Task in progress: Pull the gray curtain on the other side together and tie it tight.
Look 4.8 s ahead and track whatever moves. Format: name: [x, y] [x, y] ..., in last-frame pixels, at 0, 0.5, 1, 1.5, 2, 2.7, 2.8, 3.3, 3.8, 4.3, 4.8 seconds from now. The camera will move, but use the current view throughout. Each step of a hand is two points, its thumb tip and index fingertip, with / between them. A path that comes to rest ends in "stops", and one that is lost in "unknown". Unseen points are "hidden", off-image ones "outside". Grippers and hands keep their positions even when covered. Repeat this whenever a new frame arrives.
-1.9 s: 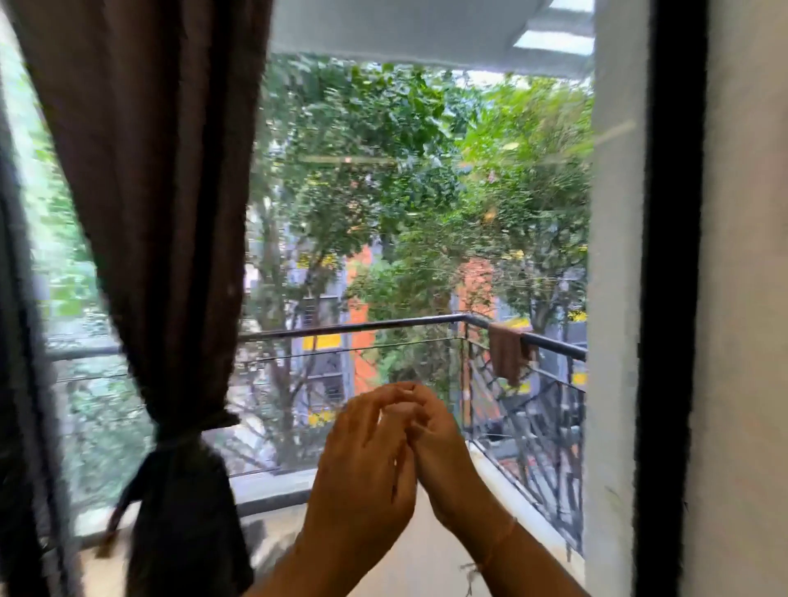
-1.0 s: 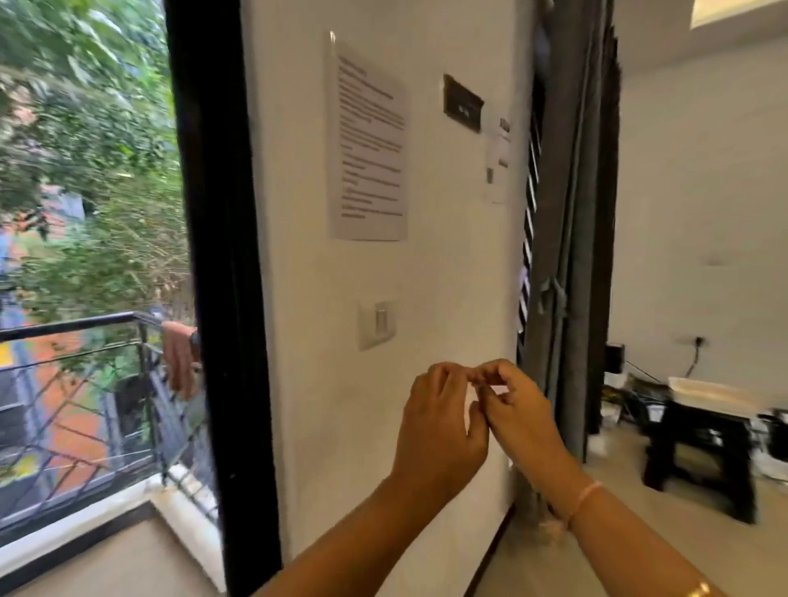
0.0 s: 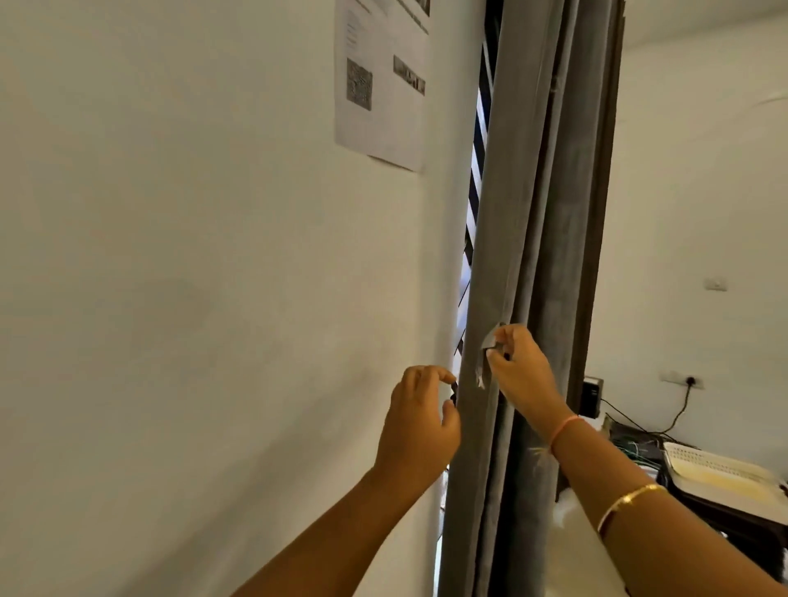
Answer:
gray textured curtain: [527, 283] [529, 276] [538, 265] [553, 274] [587, 280] [608, 283] [613, 277] [610, 264] [591, 273] [585, 269] [577, 268]
left hand: [457, 397]/[451, 375] [495, 314]/[492, 304] [493, 285]/[477, 261] [486, 309]/[481, 290] [525, 317]/[522, 282] [552, 318]/[537, 299] [553, 316]/[542, 285] [559, 296]/[582, 257] [548, 294]/[538, 263] [532, 300]/[527, 265] [532, 295]/[522, 269]
right hand: [487, 345]/[489, 335] [512, 307]/[516, 292] [515, 295]/[506, 289] [507, 305]/[515, 276] [522, 329]/[509, 311] [594, 294]/[590, 277] [601, 280]/[603, 258] [571, 292]/[569, 286] [536, 331]/[535, 308] [556, 306]/[543, 286] [540, 295]/[556, 300]

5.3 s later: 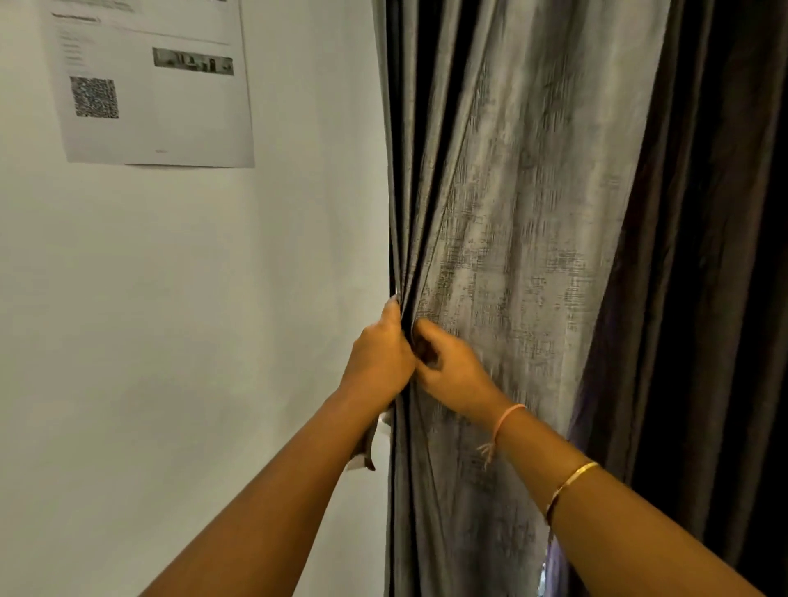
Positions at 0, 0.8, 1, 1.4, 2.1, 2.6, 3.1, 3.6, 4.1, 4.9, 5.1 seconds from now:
gray textured curtain: [486, 289] [490, 290] [488, 286] [461, 269] [483, 270] [468, 289] [474, 293] [480, 305] [484, 320] [479, 330] [477, 332]
left hand: [407, 323]/[401, 293] [390, 321]/[379, 295] [420, 324]/[415, 312] [455, 327]/[447, 317] [481, 367]/[482, 304] [457, 372]/[451, 365] [505, 385]/[470, 342] [485, 380]/[486, 374] [492, 378]/[474, 352] [472, 376]/[467, 358] [467, 386]/[442, 400]
right hand: [405, 355]/[410, 354] [542, 295]/[610, 277] [532, 310]/[554, 307] [465, 321]/[464, 313] [473, 301]/[483, 288] [486, 319]/[486, 322] [484, 331]/[480, 321] [519, 321]/[510, 327] [494, 379]/[478, 360] [521, 378]/[536, 380] [517, 403]/[527, 397]

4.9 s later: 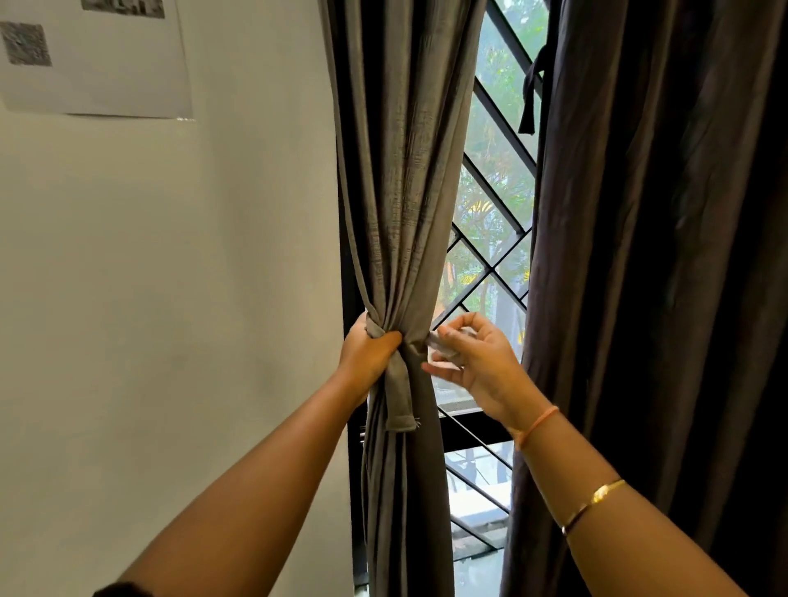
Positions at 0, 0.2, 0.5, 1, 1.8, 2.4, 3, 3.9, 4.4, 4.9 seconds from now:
gray textured curtain: [401, 283] [400, 285] [396, 293] [387, 302] [381, 282] [371, 270] [372, 266] [378, 271] [365, 256] [384, 278]
left hand: [398, 329]/[394, 312] [395, 339]/[376, 353] [385, 348]/[374, 379] [375, 359]/[401, 365] [399, 383]/[387, 362] [366, 330]/[364, 314] [362, 304]/[362, 314] [382, 332]/[378, 326] [373, 324]/[363, 328] [363, 350]/[358, 357]
right hand: [436, 330]/[448, 332] [416, 351]/[431, 346] [391, 367]/[398, 364] [389, 376]/[384, 377] [396, 313]/[402, 323] [377, 314]/[387, 310] [383, 311]/[389, 315] [398, 318]/[383, 313] [367, 309]/[365, 306] [409, 326]/[402, 319]

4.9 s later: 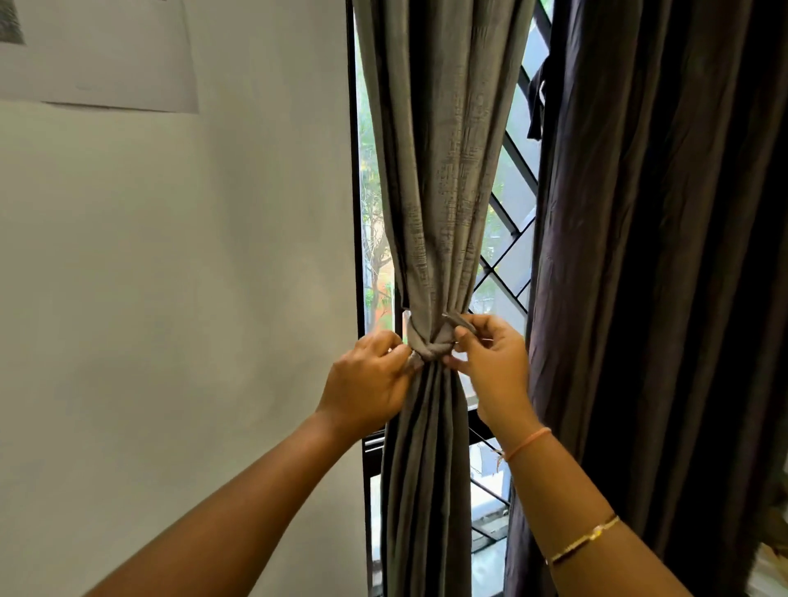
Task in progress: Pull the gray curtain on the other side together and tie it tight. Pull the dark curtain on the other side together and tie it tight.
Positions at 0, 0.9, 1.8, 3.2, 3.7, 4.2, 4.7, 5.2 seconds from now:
gray textured curtain: [435, 283] [424, 277] [438, 216] stops
dark brown vine-patterned curtain: [616, 295] [616, 295] [676, 198] [658, 207] [671, 223] [669, 226] [686, 213] [670, 208]
left hand: [416, 358]/[404, 366] [422, 368]/[416, 412] [598, 250]/[585, 180] [531, 248]/[545, 208] [580, 272]/[576, 214] [608, 277]/[597, 237] [611, 245]/[634, 175] [626, 219]/[622, 222]
right hand: [456, 330]/[452, 324] [452, 334]/[457, 331] [613, 244]/[653, 210] [573, 242]/[594, 243] [597, 281]/[611, 277] [604, 297]/[605, 293] [680, 203]/[709, 165] [621, 237]/[607, 222]

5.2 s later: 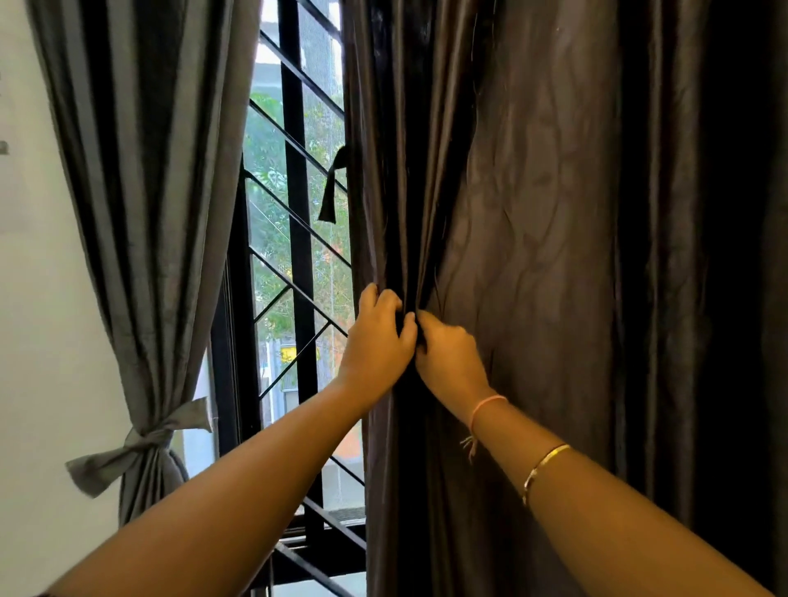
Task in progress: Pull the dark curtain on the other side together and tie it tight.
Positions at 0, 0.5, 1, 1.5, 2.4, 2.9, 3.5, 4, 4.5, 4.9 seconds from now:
dark brown vine-patterned curtain: [486, 295] [471, 306] [491, 305] [491, 309] [486, 316] [492, 320] [491, 320] [485, 286] [447, 217] [355, 202]
left hand: [410, 311]/[398, 315] [393, 315]/[386, 297] [404, 315]/[417, 319] [403, 340]/[419, 351] [404, 345]/[411, 340] [397, 352]/[394, 366] [414, 337]/[402, 364] [385, 332]/[370, 348] [388, 330]/[366, 275] [322, 311]/[290, 261]
right hand: [418, 332]/[410, 312] [399, 333]/[390, 321] [397, 339]/[395, 318] [407, 343]/[404, 322] [410, 357]/[405, 352] [423, 362]/[423, 368] [414, 374]/[406, 368] [546, 275]/[603, 228] [469, 257]/[470, 252] [343, 249]/[328, 237]

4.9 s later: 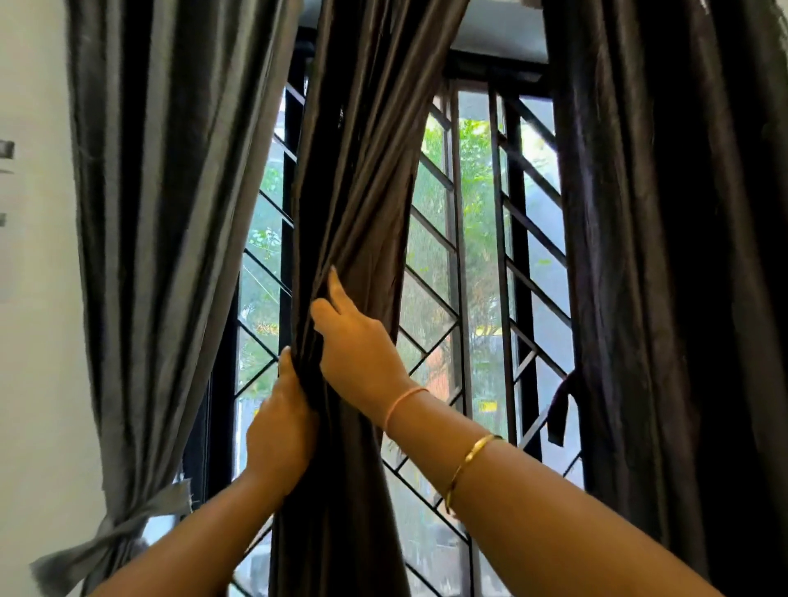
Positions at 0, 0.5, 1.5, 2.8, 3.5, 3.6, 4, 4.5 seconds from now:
dark brown vine-patterned curtain: [351, 289] [435, 351] [424, 390] [424, 342] [422, 276] [418, 277] [422, 290] [430, 281]
left hand: [311, 394]/[282, 343] [392, 412]/[393, 391] [411, 446]/[424, 428] [431, 295]/[392, 258] [414, 301]/[407, 277] [411, 302]/[404, 273] [411, 298]/[412, 255] [423, 297]/[417, 254]
right hand: [338, 337]/[323, 324] [506, 364]/[509, 357] [418, 442]/[421, 446] [409, 409]/[440, 417] [426, 268]/[424, 257] [420, 265]/[412, 254] [413, 241]/[395, 250] [420, 237]/[405, 249]

